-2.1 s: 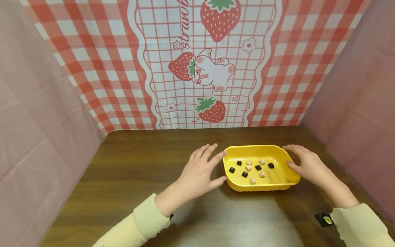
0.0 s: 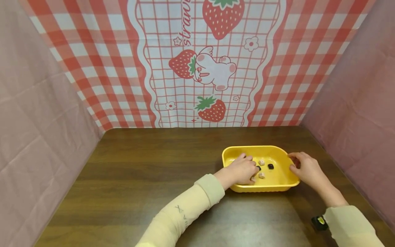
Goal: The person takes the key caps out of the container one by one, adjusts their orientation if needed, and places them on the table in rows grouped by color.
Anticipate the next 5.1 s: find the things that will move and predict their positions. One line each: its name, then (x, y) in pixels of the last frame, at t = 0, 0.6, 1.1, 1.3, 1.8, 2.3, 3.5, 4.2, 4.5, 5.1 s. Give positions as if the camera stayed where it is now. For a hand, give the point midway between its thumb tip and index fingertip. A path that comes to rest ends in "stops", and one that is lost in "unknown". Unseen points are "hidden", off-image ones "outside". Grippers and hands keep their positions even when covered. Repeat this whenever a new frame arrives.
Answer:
cream key cap: (253, 180) (245, 167) (228, 156) (219, 154) (205, 153) (203, 154) (201, 156) stops
left hand: (255, 178) (247, 167) (230, 156) (220, 154) (207, 154) (204, 155) (203, 156) (229, 153) (243, 159) (262, 170)

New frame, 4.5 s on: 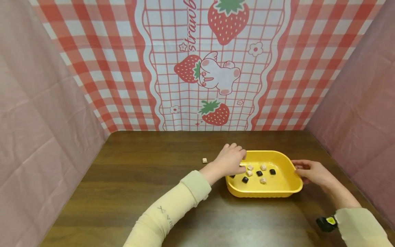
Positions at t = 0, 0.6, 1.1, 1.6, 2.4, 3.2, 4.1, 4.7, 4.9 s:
cream key cap: (263, 180) (263, 180) hidden hidden (257, 172) (229, 152) (202, 156) (199, 160) (199, 160)
left hand: (247, 163) (266, 174) (267, 178) (267, 181) (259, 172) (231, 153) (207, 158) (202, 161) (201, 161)

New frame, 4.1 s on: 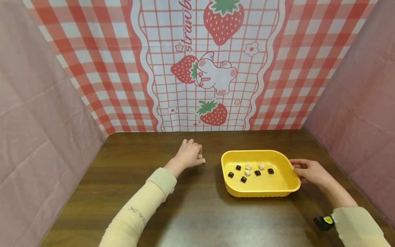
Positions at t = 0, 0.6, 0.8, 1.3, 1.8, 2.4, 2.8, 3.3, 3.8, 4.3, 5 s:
left hand: (205, 158) (200, 161) (200, 161) (200, 159) (212, 155) (233, 157) (241, 160) (249, 167) (250, 169) stops

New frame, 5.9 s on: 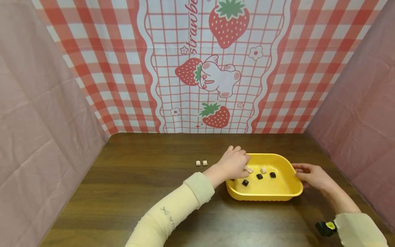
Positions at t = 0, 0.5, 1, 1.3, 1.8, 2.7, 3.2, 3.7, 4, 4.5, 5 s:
cream key cap: (246, 167) (229, 162) (213, 158) (202, 158) (192, 161) (191, 162) (191, 163) hidden hidden hidden (190, 163)
left hand: (248, 168) (232, 162) (214, 159) (205, 159) (195, 161) (194, 162) (194, 162) (202, 158) (210, 155) (223, 154) (237, 155)

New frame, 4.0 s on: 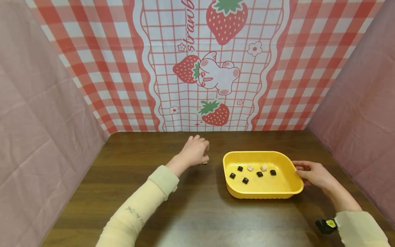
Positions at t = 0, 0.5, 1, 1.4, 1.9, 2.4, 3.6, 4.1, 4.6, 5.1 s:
cream key cap: (251, 168) (251, 168) (251, 168) (251, 168) hidden hidden hidden hidden (244, 166) (238, 160)
left hand: (210, 154) (222, 152) (236, 154) (247, 157) (255, 162) (257, 166) (255, 168) (254, 167) (248, 163) (240, 157)

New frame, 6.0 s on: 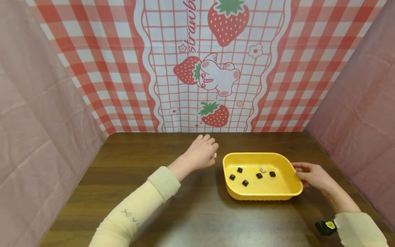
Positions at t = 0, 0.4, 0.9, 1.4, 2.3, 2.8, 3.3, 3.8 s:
cream key cap: (215, 155) (206, 153) (194, 155) (185, 158) (182, 162) (182, 163) hidden hidden
left hand: (217, 153) (206, 153) (195, 155) (186, 158) (185, 162) (185, 162) (188, 159) (203, 157)

